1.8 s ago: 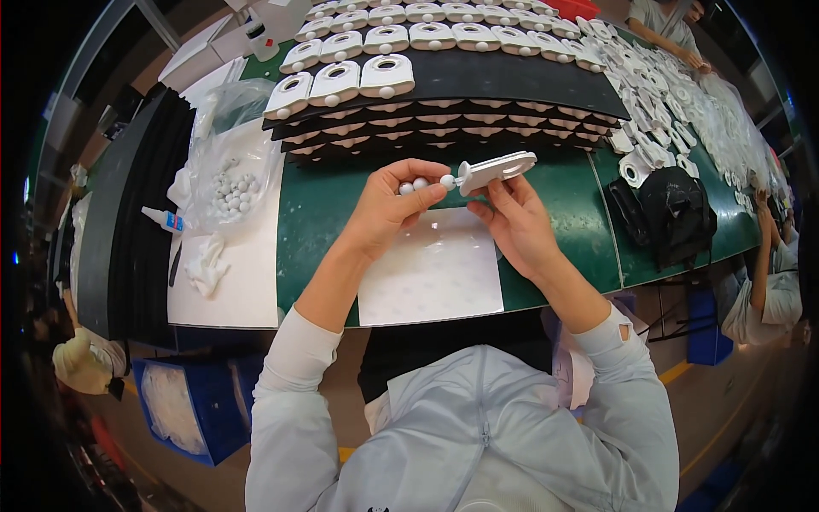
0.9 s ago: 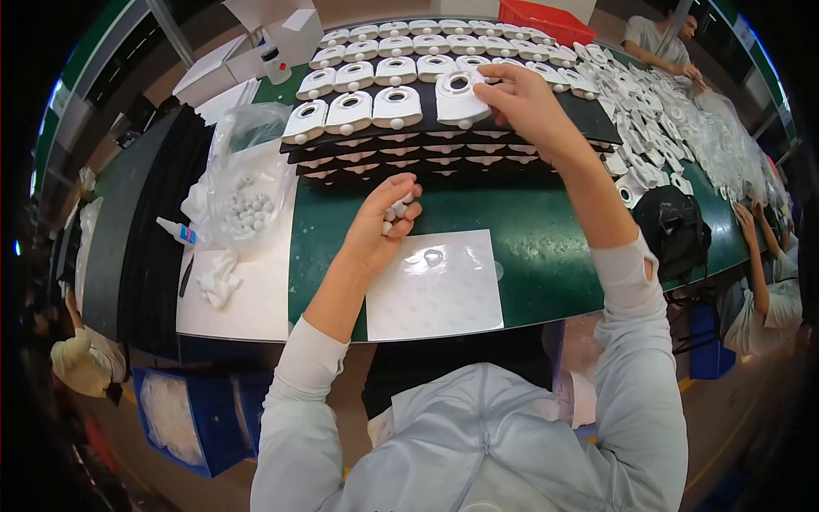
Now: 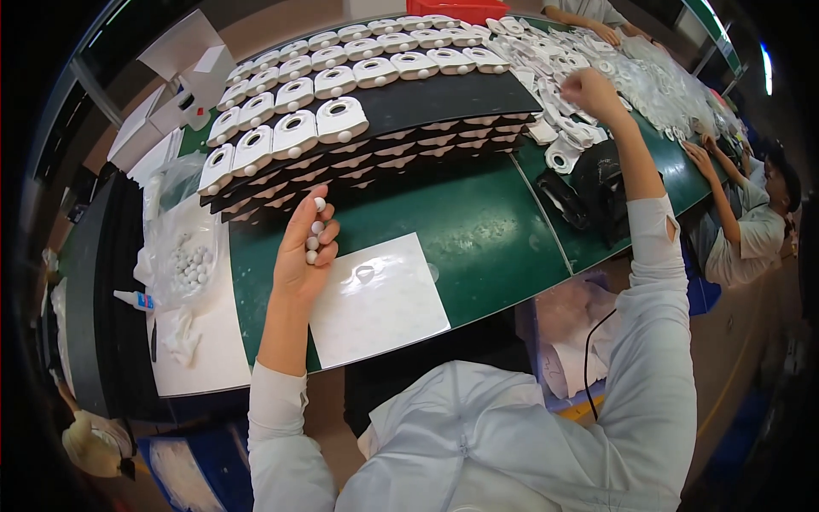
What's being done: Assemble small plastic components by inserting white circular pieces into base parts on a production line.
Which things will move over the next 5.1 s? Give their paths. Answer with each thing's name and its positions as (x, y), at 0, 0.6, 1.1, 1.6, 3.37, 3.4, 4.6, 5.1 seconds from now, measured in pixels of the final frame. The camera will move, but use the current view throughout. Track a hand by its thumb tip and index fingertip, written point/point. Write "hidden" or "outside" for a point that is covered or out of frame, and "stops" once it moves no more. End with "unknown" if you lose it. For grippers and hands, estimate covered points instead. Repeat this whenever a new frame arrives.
white plastic base part: hidden (549, 124) (609, 90) (376, 255) (412, 196) (412, 196) (382, 181) (395, 103)
handful of small white round pieces: (314, 238) (318, 241) (321, 247) (318, 244) (335, 235) (335, 234) (321, 238) (315, 237)
left hand: (307, 200)/(325, 191) (323, 206)/(333, 193) (328, 207)/(335, 197) (321, 202)/(332, 193) (372, 236)/(364, 216) (373, 236)/(365, 216) (370, 236)/(354, 227) (304, 193)/(324, 200)
right hand: (560, 94)/(566, 91) (546, 137)/(564, 124) (594, 99)/(591, 101) (396, 260)/(391, 251) (414, 208)/(402, 196) (415, 207)/(403, 196) (406, 183)/(397, 165) (411, 81)/(421, 66)

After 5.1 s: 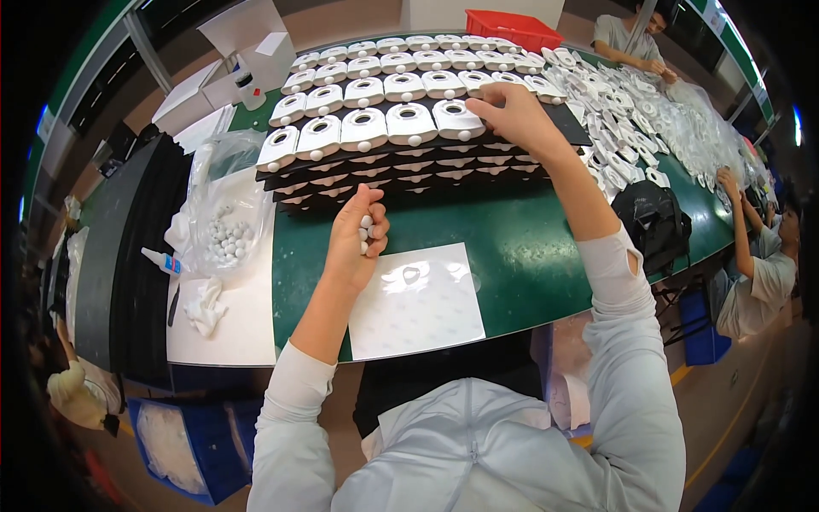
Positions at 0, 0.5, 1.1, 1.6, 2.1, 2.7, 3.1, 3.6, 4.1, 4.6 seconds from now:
white plastic base part: hidden hidden (580, 178) (640, 178) (436, 251) (422, 258) (410, 268) (478, 225) (460, 249) (469, 205)
handful of small white round pieces: (365, 232) (361, 234) (363, 238) (365, 243) (364, 236) (365, 238) (366, 238) (408, 212) (410, 214) (416, 218)
left hand: (361, 188)/(378, 198) (367, 205)/(374, 193) (357, 193)/(382, 205) (376, 203)/(384, 189) (369, 194)/(381, 193) (378, 200)/(383, 189) (377, 199)/(385, 189) (404, 220)/(407, 202) (406, 217)/(416, 208) (413, 220)/(419, 213)
right hand: (474, 101)/(483, 88) (482, 480)/(539, 467) (582, 193)/(575, 169) (642, 174)/(631, 161) (449, 259)/(445, 253) (435, 261)/(433, 254) (430, 267)/(425, 258) (477, 232)/(472, 221) (474, 245)/(473, 243) (471, 216)/(461, 203)

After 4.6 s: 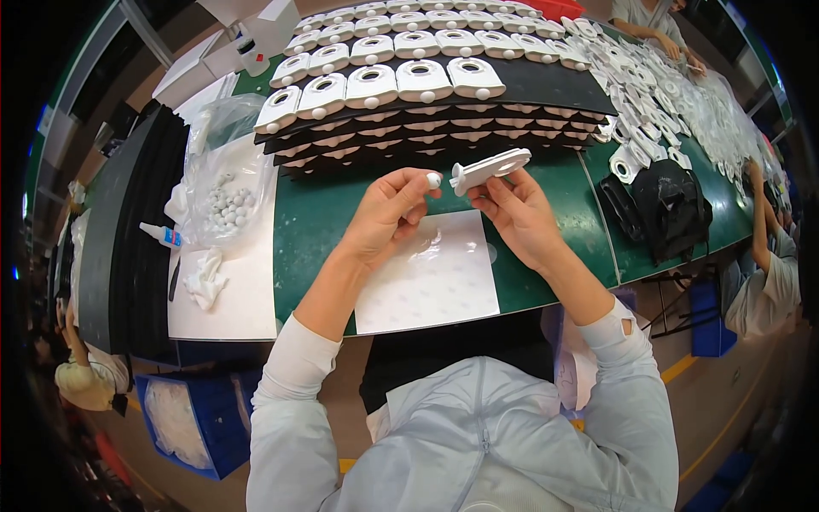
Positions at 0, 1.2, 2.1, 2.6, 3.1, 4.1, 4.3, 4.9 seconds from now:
white plastic base part: (490, 169) (535, 62) (520, 79) stops
white plastic base part: hidden hidden (622, 163) (640, 153) (435, 217) (450, 210) (483, 193) (479, 224)
handful of small white round pieces: (433, 180) (384, 196) (376, 200) (379, 202) (376, 202) (381, 204) (417, 171) (432, 178)
left hand: (428, 182)/(435, 175) (393, 164)/(403, 158) (374, 154)/(394, 162) (380, 156)/(402, 153) (384, 155)/(398, 156) (395, 161)/(405, 152) (412, 176)/(417, 162) (425, 183)/(436, 168)
right hand: (493, 180)/(481, 167) (553, 65)/(551, 47) (634, 166)/(622, 150) (654, 165)/(655, 157) (458, 225)/(454, 214) (455, 221)/(448, 208) (484, 202)/(476, 188) (491, 225)/(495, 221)

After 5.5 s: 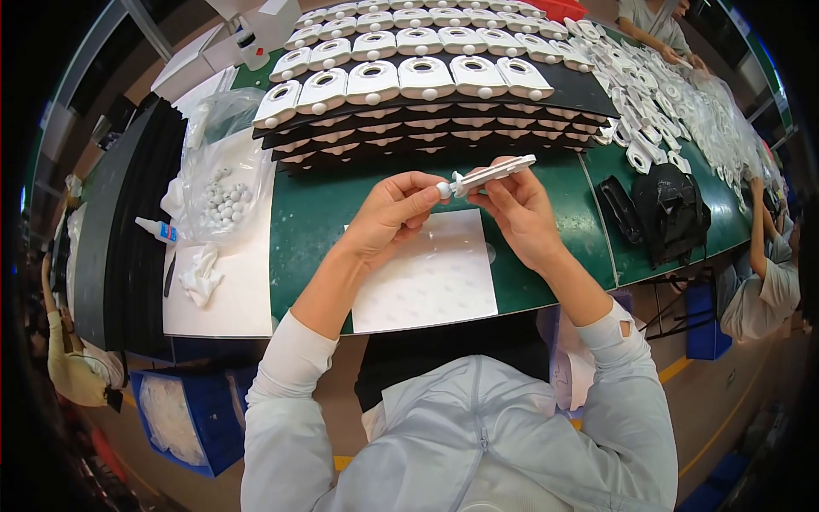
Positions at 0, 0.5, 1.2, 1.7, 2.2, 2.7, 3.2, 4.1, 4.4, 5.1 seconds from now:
white plastic base part: (493, 174) (476, 193) (571, 83) (563, 84) stops
white plastic base part: hidden hidden hidden hidden (606, 129) (650, 139) (435, 217) (427, 228) (490, 191) (495, 194)
handful of small white round pieces: (443, 189) (412, 193) (374, 198) (379, 192) (378, 194) (386, 191) (389, 185) (389, 184) (425, 173) (436, 180)
left hand: (438, 190)/(444, 187) (439, 215)/(427, 211) (381, 167)/(391, 160) (376, 153)/(396, 163) (380, 154)/(400, 156) (393, 163)/(403, 159) (399, 161)/(407, 149) (399, 158)/(408, 148) (419, 180)/(422, 164) (430, 183)/(439, 173)
right hand: (492, 183)/(486, 165) (478, 196)/(477, 186) (581, 73)/(575, 73) (630, 116)/(622, 101) (620, 137)/(609, 109) (663, 163)/(652, 147) (453, 227)/(447, 216) (445, 230)/(440, 220) (491, 202)/(477, 184) (496, 198)/(495, 184)

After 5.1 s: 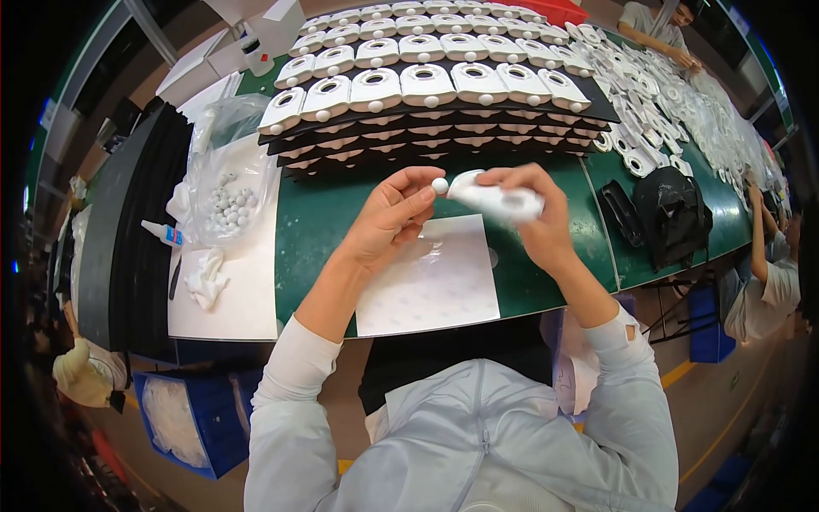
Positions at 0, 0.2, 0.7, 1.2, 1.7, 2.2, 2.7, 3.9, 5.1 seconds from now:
white plastic base part: (496, 198) (492, 169) (489, 172) (479, 174) (621, 82) (585, 94) (598, 96) stops
black foam sheet: (111, 220) (111, 220) (111, 220) (111, 220) (111, 220) (111, 220) (111, 220) (107, 213) (416, 24)
left hand: (433, 188)/(442, 178) (439, 189)/(444, 179) (442, 199)/(442, 181) (449, 210)/(442, 195) (409, 169)/(405, 158) (384, 161)/(378, 147) (99, 292)/(80, 308) (83, 323)/(83, 324) (210, 100)/(221, 112)
right hand: (497, 203)/(496, 189) (495, 182)/(484, 170) (491, 184)/(483, 171) (484, 190)/(480, 168) (631, 80)/(630, 74) (607, 78)/(609, 98) (576, 172)/(568, 167) (568, 170)/(562, 165) (552, 183)/(548, 175)

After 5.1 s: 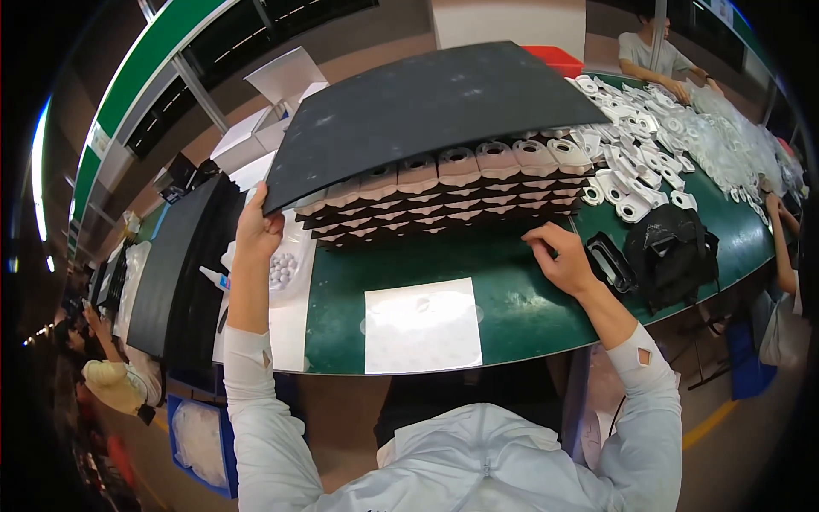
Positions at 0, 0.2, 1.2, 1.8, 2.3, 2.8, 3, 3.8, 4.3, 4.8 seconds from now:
white plastic base part: hidden hidden hidden hidden hidden hidden hidden (632, 209) (631, 206) (641, 182)
black foam sheet: (422, 109) (431, 130) (437, 132) stops
small white round piece: hidden hidden hidden hidden hidden hidden hidden (298, 286) (405, 239) (406, 224)
left hand: (258, 182)/(267, 192) (279, 172)/(289, 188) (280, 196)/(296, 217) (280, 197)/(297, 212) (280, 200)/(299, 220) (281, 197)/(296, 213) (284, 196)/(299, 212) (294, 259)/(303, 251) (396, 234)/(410, 236) (396, 227)/(409, 214)
right hand: (537, 244)/(531, 237) (535, 243)/(529, 237) (597, 138)/(578, 139) (601, 142)/(585, 139) (589, 161)/(597, 143) (581, 164)/(594, 143) (581, 169)/(595, 144) (641, 219)/(631, 204) (648, 211)/(626, 193) (629, 191)/(632, 174)

